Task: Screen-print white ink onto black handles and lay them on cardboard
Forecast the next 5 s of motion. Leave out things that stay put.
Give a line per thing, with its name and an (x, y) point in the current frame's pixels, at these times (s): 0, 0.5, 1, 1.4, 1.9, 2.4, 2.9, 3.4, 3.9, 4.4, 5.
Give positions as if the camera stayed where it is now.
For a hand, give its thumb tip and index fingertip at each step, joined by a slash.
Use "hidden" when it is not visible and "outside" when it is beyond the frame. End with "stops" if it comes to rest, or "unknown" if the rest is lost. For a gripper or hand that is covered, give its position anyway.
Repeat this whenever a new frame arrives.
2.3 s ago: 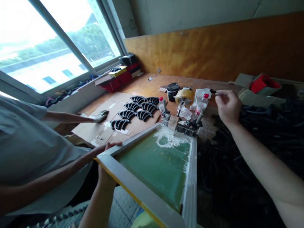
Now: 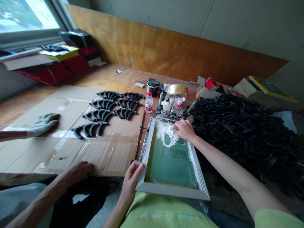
green mesh screen-printing frame: (171, 158) (170, 157) (172, 158) (172, 157) (174, 158) (172, 159) (171, 160) (172, 158) (172, 158) (182, 153) (181, 156)
small wooden squeegee: (176, 127) (177, 135) (178, 138) (188, 132) (175, 128) (174, 126) (174, 127) (172, 126) (174, 126) (177, 117) (177, 117)
left hand: (143, 165)/(141, 170) (142, 165)/(142, 170) (142, 165)/(141, 170) (143, 165)/(141, 169) (144, 165)/(142, 169) (143, 165)/(142, 170) (143, 166)/(142, 170) (143, 166)/(142, 170) (143, 165)/(141, 170) (140, 152)/(143, 154) (143, 153)/(144, 154)
right hand: (175, 131)/(175, 132) (178, 134)/(178, 135) (181, 136)/(178, 137) (188, 130)/(184, 130) (179, 129)/(174, 129) (175, 128)/(175, 128) (173, 130)/(173, 130) (173, 128)/(172, 129) (175, 129)/(174, 129) (182, 118)/(181, 109) (191, 125)/(190, 118)

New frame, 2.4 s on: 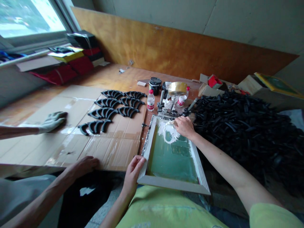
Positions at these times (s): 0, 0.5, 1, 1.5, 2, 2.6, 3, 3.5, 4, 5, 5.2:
green mesh screen-printing frame: (172, 154) (171, 154) (171, 153) (172, 152) (180, 147) (179, 151) (170, 152) (169, 151) (169, 152) (190, 130) (191, 125)
small wooden squeegee: (175, 124) (174, 124) (173, 124) (175, 123) (178, 114) (178, 114) (174, 122) (170, 130) (173, 135) (177, 111) (177, 111)
left hand: (144, 160)/(143, 164) (144, 160)/(143, 165) (144, 160)/(143, 164) (144, 159)/(142, 164) (141, 146)/(144, 149) (144, 148)/(145, 149) (148, 161)/(145, 152) (147, 161)/(146, 154) (148, 161)/(146, 155) (146, 124)/(151, 118) (145, 119)/(150, 115)
right hand: (175, 125)/(176, 125) (173, 127)/(174, 128) (173, 126)/(173, 126) (175, 126)/(174, 126) (182, 116)/(182, 106) (192, 122)/(191, 115) (175, 124)/(175, 119) (172, 131)/(171, 132) (173, 137)/(171, 138) (195, 130)/(193, 130) (180, 141)/(179, 137)

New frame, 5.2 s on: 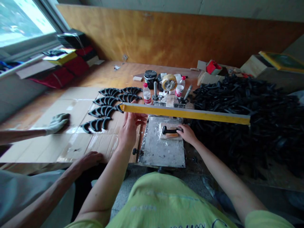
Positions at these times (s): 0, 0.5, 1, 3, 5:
black curved plastic handle: (170, 131) (165, 128) (160, 135) (140, 151) (155, 146)
left hand: (132, 110)/(139, 107) (162, 144)/(165, 144) (162, 143)/(162, 145) (144, 155)/(144, 153) (149, 153)/(148, 155)
right hand: (178, 131)/(176, 128) (169, 136)/(169, 136) (162, 152)/(162, 149) unknown

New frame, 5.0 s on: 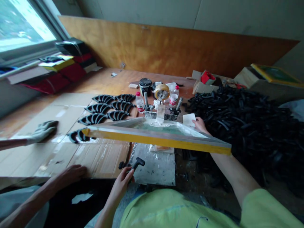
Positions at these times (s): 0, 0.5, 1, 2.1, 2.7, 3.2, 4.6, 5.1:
green mesh screen-printing frame: (159, 130) (159, 130) (159, 130) (156, 149) (152, 158) (152, 159) (154, 135) (154, 135)
small wooden squeegee: (161, 113) (161, 113) (161, 113) (161, 113) (158, 131) (158, 139) (158, 114) (158, 114)
white tissue: (189, 120) (173, 87) (173, 87) hidden hidden hidden hidden hidden
black curved plastic handle: hidden hidden hidden hidden hidden hidden (154, 146) (125, 151)
left hand: (134, 169)/(134, 170) (176, 157)/(175, 162) (164, 166)/(165, 164) (111, 137)/(124, 137) (133, 157)/(133, 149) (132, 157)/(133, 150) (148, 157)/(153, 157) unknown
right hand: (190, 117)/(189, 114) (201, 125)/(199, 124) (191, 137)/(190, 133) (183, 134)/(181, 129) (159, 133)/(158, 133) (160, 141)/(158, 143) (161, 150)/(160, 148) (198, 137)/(195, 131)

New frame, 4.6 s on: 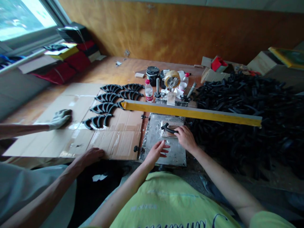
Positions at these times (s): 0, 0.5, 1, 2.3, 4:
green mesh screen-printing frame: (183, 112) (183, 112) (183, 112) (176, 135) (182, 110)
black curved plastic handle: (169, 130) (141, 135) (116, 140) hidden hidden
right hand: (174, 134)/(172, 133) (209, 123)/(206, 118) (225, 118)/(227, 114) unknown

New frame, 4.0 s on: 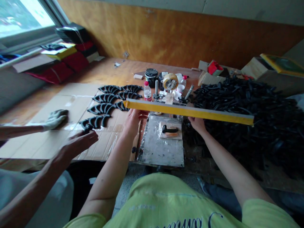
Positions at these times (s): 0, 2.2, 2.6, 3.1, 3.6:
green mesh screen-printing frame: (181, 111) (170, 139) (166, 141) stops
small wooden squeegee: (170, 99) (170, 99) (167, 114) (170, 127) (168, 109)
left hand: (139, 105)/(145, 105) (121, 130)/(124, 129) (147, 137)/(145, 132) (147, 137)/(145, 132) (146, 133)/(144, 128)
right hand: (189, 116)/(189, 114) (190, 123)/(186, 119) (167, 115)/(167, 114) (171, 128)/(169, 129) (169, 115)/(166, 105)

